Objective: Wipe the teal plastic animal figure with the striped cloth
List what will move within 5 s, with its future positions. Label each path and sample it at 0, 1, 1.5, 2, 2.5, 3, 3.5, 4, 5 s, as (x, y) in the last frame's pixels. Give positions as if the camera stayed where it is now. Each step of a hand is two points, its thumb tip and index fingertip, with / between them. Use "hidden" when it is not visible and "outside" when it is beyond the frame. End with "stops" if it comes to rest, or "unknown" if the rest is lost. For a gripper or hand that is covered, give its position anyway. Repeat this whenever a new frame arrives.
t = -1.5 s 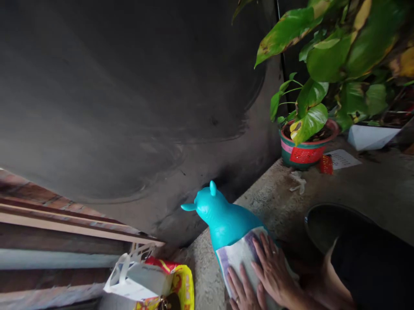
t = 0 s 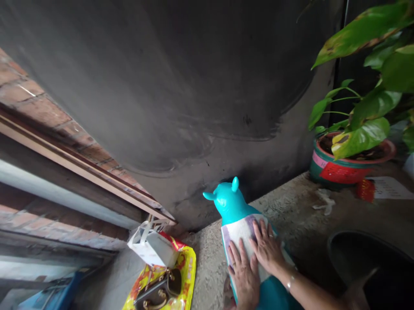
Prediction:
white and purple striped cloth: (251, 247) (259, 269) (265, 281) (255, 260) (259, 274) (251, 256) (255, 263) (250, 251) (247, 245)
left hand: (247, 258)/(239, 244) (259, 283)/(245, 261) (234, 257)/(232, 243) (219, 253)/(219, 253) (236, 309)/(240, 291) (241, 255)/(231, 243) (247, 264)/(236, 249) (240, 248)/(231, 236) (246, 239)/(235, 228)
right hand: (252, 240)/(255, 224) (264, 264)/(265, 244) (278, 243)/(272, 239) unknown

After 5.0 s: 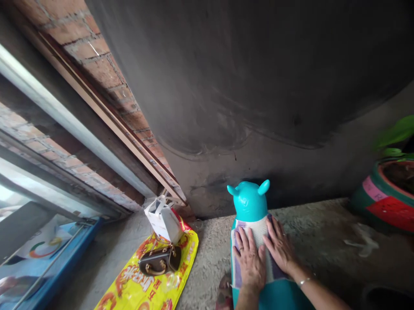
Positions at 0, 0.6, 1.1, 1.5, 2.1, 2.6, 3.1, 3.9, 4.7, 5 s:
white and purple striped cloth: (257, 251) (268, 288) (262, 269) (262, 280) (261, 277) (260, 268) (266, 295) (267, 277) (258, 247) (268, 279)
left hand: (257, 245)/(248, 229) (260, 291)/(251, 269) (254, 270)/(245, 251) (252, 274)/(243, 254) (248, 271)/(240, 253) (243, 260)/(236, 245) (259, 296)/(244, 275) (256, 276)/(249, 257) (262, 246)/(256, 232) unknown
right hand: (266, 234)/(267, 220) (275, 286)/(278, 263) (265, 261)/(266, 243) (264, 276)/(259, 256) (260, 276)/(253, 255) (255, 260)/(247, 243) (271, 301)/(265, 276) (272, 272)/(274, 251) (265, 229)/(266, 215) (279, 291)/(289, 274)

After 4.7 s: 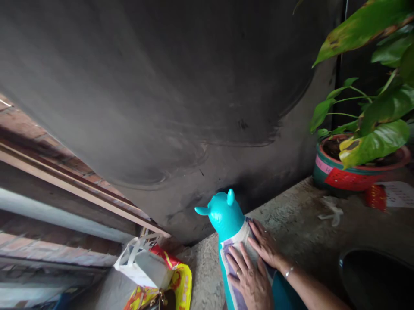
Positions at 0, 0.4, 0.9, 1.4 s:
white and purple striped cloth: (248, 263) (265, 296) (245, 260) (265, 306)
right hand: (251, 239)/(249, 223) (279, 304)/(281, 283) (247, 249)/(249, 231) (270, 306)/(271, 280)

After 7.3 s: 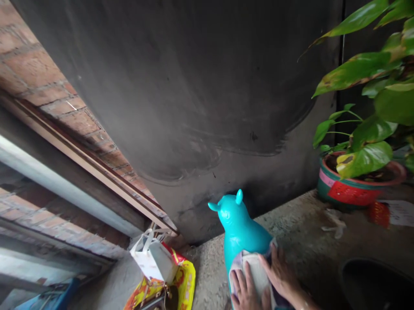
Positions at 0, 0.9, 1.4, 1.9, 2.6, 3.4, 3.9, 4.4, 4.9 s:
white and purple striped cloth: (257, 277) (260, 274) (257, 271) (259, 278) (265, 301) (263, 286) (251, 260) (265, 296) (254, 272)
right hand: (265, 265)/(264, 256) (272, 230)/(270, 233) (297, 277)/(296, 286) (256, 265)/(251, 248) (274, 304)/(272, 277) (273, 301)/(268, 279) (248, 259)/(239, 244) unknown

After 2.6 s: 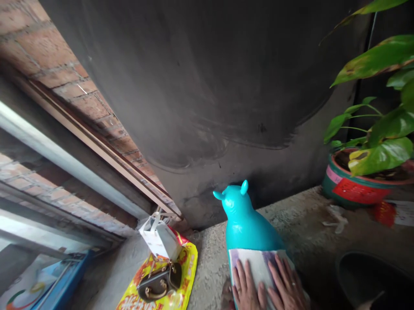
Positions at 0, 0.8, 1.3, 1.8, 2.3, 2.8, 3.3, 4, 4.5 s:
white and purple striped cloth: (261, 279) (259, 267) (250, 244) (260, 274) (252, 254) (255, 273) (255, 273) (253, 255) (260, 266)
left hand: (254, 279)/(243, 261) (253, 272)/(244, 251) (236, 238)/(229, 228) (250, 278)/(240, 262) (237, 253)/(229, 244) (242, 274)/(233, 263) unknown
right hand: (268, 281)/(268, 259) (268, 280)/(264, 261) (246, 243)/(239, 229) unknown

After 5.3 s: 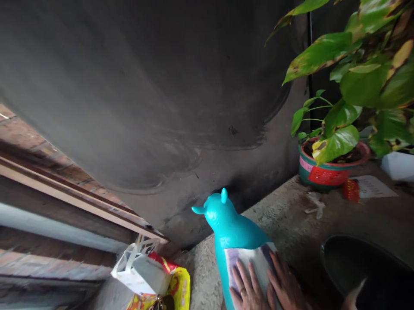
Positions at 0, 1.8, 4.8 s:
white and purple striped cloth: (254, 277) (248, 275) (246, 282)
left hand: (268, 281)/(248, 264) (239, 281)/(229, 265) (227, 289)/(224, 281)
right hand: (271, 276)/(267, 257) (249, 278)/(237, 265) outside/(226, 295)

